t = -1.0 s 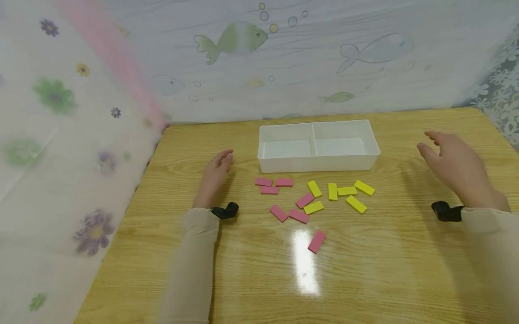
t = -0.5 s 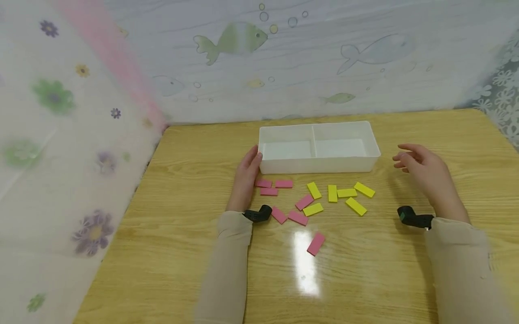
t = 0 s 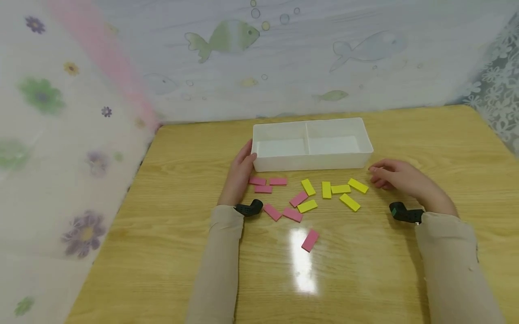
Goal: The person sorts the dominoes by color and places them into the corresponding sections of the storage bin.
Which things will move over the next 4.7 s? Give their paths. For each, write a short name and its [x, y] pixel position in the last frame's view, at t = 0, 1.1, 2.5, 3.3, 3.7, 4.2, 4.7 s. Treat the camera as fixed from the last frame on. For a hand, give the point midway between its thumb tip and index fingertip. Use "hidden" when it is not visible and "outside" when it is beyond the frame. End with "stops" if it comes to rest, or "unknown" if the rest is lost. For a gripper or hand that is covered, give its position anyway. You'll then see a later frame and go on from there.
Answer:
yellow domino: [358, 185] [357, 187] [364, 173] [372, 147] [369, 139] [371, 142] [364, 146]
right hand: [368, 171] [351, 187] [358, 168] [372, 140] [372, 133] [375, 136] [365, 139]

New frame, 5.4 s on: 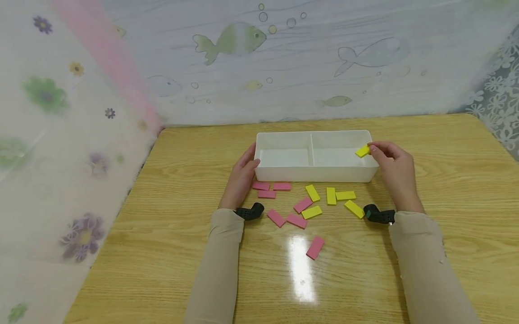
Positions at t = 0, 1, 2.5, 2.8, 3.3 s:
right hand: [368, 145] [367, 144] [375, 141] [378, 148] [373, 155]

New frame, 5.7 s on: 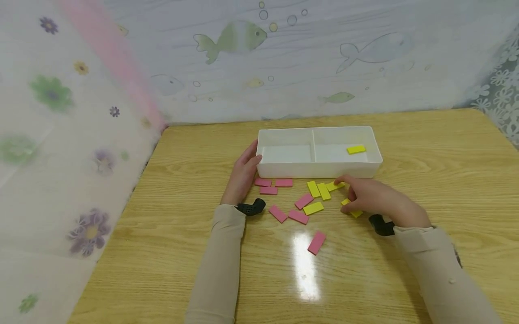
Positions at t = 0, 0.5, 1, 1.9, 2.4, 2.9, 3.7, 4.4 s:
yellow domino: [352, 208] [352, 208] [355, 212] [352, 200] [350, 190] [355, 175] [364, 160] [367, 151]
right hand: [336, 197] [337, 197] [338, 200] [347, 192] [349, 183] [353, 170] [366, 155] [369, 150]

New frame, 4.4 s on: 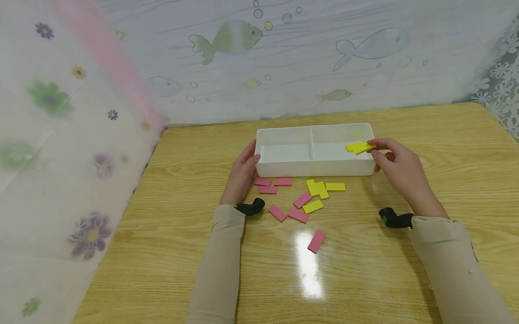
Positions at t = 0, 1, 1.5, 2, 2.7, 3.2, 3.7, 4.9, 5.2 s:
right hand: [366, 147] [364, 148] [365, 147] [364, 148] [364, 150] [362, 151] [351, 163] [337, 193] [339, 195]

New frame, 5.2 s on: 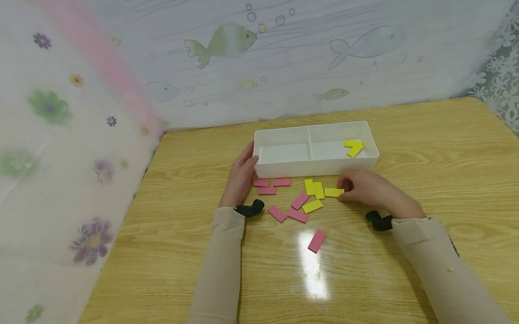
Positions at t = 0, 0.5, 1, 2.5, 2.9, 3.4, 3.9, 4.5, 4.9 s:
yellow domino: [334, 193] [336, 191] [338, 182] [358, 148] [361, 148] [360, 147] [363, 147] [363, 147] [365, 141]
right hand: [337, 194] [340, 194] [339, 188] [365, 150] [367, 149] [366, 148] [370, 149] [370, 146] [371, 138]

